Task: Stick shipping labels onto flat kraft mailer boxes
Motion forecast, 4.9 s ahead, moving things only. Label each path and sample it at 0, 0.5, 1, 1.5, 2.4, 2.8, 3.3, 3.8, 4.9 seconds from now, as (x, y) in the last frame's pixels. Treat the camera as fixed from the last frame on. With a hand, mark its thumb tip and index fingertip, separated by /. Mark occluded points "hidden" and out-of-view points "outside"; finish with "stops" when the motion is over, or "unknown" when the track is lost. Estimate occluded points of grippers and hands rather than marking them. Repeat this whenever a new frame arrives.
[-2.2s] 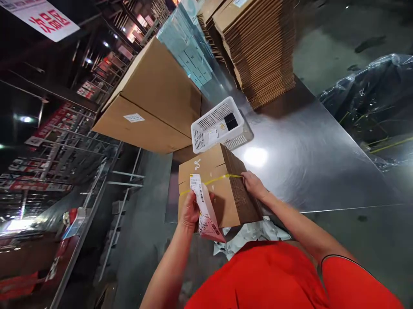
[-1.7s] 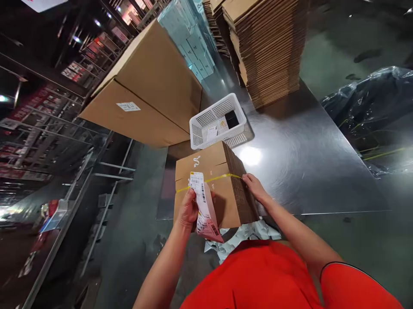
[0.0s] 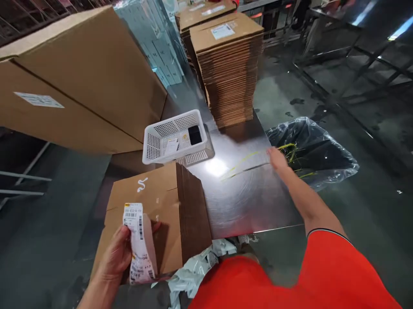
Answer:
strip of shipping labels: (140, 243) (152, 235) outside outside (72, 298) outside outside (128, 287) (88, 284)
flat kraft mailer box: (143, 216) (143, 216) (143, 216) (143, 216) (143, 216) (226, 185) (233, 201) stops
white shipping label: hidden hidden hidden hidden (67, 274) (193, 244) stops
white shipping label: hidden hidden hidden hidden hidden hidden hidden (62, 284) (175, 259)
left hand: (131, 223)/(135, 219) (141, 225)/(139, 227) outside outside outside/(82, 282) outside outside/(101, 302) (121, 306)/(133, 290) (73, 292)/(94, 277)
right hand: (264, 153)/(263, 157) (234, 148)/(236, 151) outside outside (124, 237)/(130, 211) (237, 206)/(245, 190) outside (113, 223)/(124, 218) (169, 222)/(175, 216)

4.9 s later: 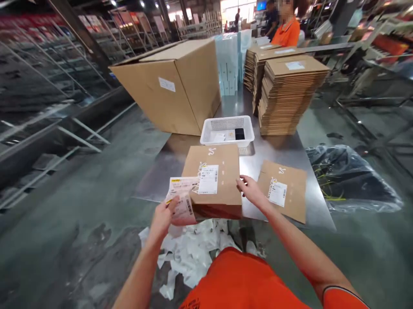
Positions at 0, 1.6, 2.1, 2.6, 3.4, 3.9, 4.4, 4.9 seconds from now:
strip of shipping labels: (182, 199) hidden (210, 239) (193, 223) (201, 229) (205, 212) (176, 203) (217, 205)
flat kraft mailer box: (212, 174) (268, 192) (268, 192) (268, 192) hidden hidden hidden hidden
flat kraft mailer box: hidden (197, 177) (197, 177) (279, 129) (271, 182) (271, 182) (271, 182) hidden
flat kraft mailer box: hidden hidden hidden (202, 173) (202, 173) (202, 173) (202, 173) (261, 171)
white shipping label: hidden (196, 183) (196, 178) (208, 183) (236, 196) (236, 196) (236, 196) hidden
white shipping label: hidden hidden hidden hidden hidden (199, 183) (194, 178) (260, 187)
right hand: (238, 181)/(237, 181) (207, 198)/(203, 196) (203, 197)/(202, 194) (298, 167)/(295, 154) (198, 205)/(208, 207) (202, 170)/(207, 170) (194, 185)/(194, 172) (276, 176)/(283, 170)

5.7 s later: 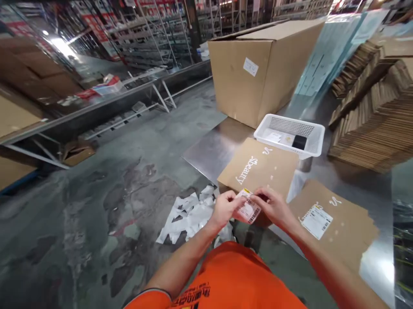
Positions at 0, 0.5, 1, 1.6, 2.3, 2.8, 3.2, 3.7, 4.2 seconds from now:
strip of shipping labels: (247, 207) (212, 201) (260, 207) (248, 215) (218, 203) (261, 213) (263, 217) (244, 207) (219, 188)
flat kraft mailer box: (260, 173) (260, 173) (299, 190) (327, 220) (327, 220) hidden hidden hidden hidden
flat kraft mailer box: hidden hidden (259, 173) (259, 173) (259, 173) (294, 193) (326, 221) stops
white shipping label: hidden (249, 172) (317, 212) (317, 212) (317, 212) hidden hidden hidden hidden
white shipping label: hidden hidden hidden hidden (254, 176) (315, 217) stops
left hand: (246, 197)/(237, 203) (214, 201)/(217, 204) (253, 211)/(258, 214) (249, 218)/(246, 203) (220, 209)/(221, 213) (256, 220)/(259, 223) (261, 223)/(258, 230) (247, 197)/(241, 202) (218, 191)/(220, 191)
right hand: (251, 193)/(253, 198) (250, 165)/(252, 157) (322, 203)/(339, 203) (255, 198)/(255, 207) (253, 166)/(257, 157) (318, 203)/(341, 205) (302, 207)/(303, 195) (250, 188)/(250, 194) (243, 176)/(248, 164)

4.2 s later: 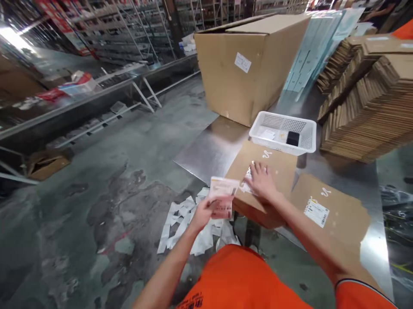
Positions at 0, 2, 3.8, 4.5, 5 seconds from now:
strip of shipping labels: (222, 198) (253, 219) (265, 214) (252, 216) (223, 211)
flat kraft mailer box: hidden (261, 183) (326, 218) (331, 215) (331, 215)
white shipping label: (250, 181) (318, 226) hidden hidden hidden
left hand: (222, 203)/(223, 201) (250, 226)/(253, 228) (266, 226)/(264, 228) (253, 203)/(244, 211) (223, 216)/(224, 217)
right hand: (244, 182)/(248, 169) (266, 205)/(267, 181) (344, 222)/(353, 220) (253, 203)/(255, 208) (250, 177)/(252, 165)

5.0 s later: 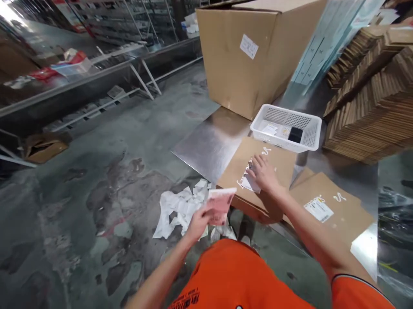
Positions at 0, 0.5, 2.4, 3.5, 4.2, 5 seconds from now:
strip of shipping labels: (219, 206) (269, 220) (266, 222) (217, 211) (260, 205) (253, 180)
flat kraft mailer box: hidden (253, 176) (326, 215) (337, 217) hidden hidden
flat kraft mailer box: hidden hidden (258, 177) (258, 177) (334, 220) (328, 212)
white shipping label: (252, 179) (315, 203) hidden hidden hidden hidden
white shipping label: hidden hidden hidden (252, 180) (327, 216) (327, 216)
left hand: (218, 211)/(220, 212) (265, 228)/(261, 231) (267, 229)/(263, 234) (217, 215)/(216, 219) (258, 211)/(255, 215) (257, 172)/(251, 180)

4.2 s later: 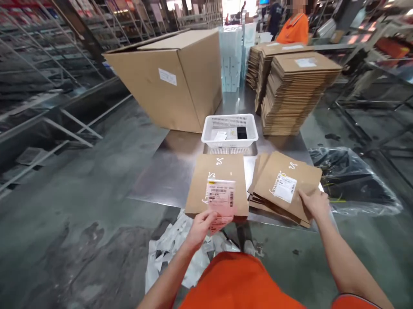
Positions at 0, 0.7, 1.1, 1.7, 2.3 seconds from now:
strip of shipping labels: (220, 204) (213, 184) (208, 184) (214, 185) (200, 225)
left hand: (218, 211)/(221, 215) (213, 176)/(212, 184) (208, 179)/(209, 188) (211, 190)/(211, 192) (199, 217)/(201, 219)
right hand: (300, 189)/(316, 189) (254, 130)/(250, 127) (242, 135)/(241, 135) (213, 167)/(221, 167) (200, 220)/(211, 224)

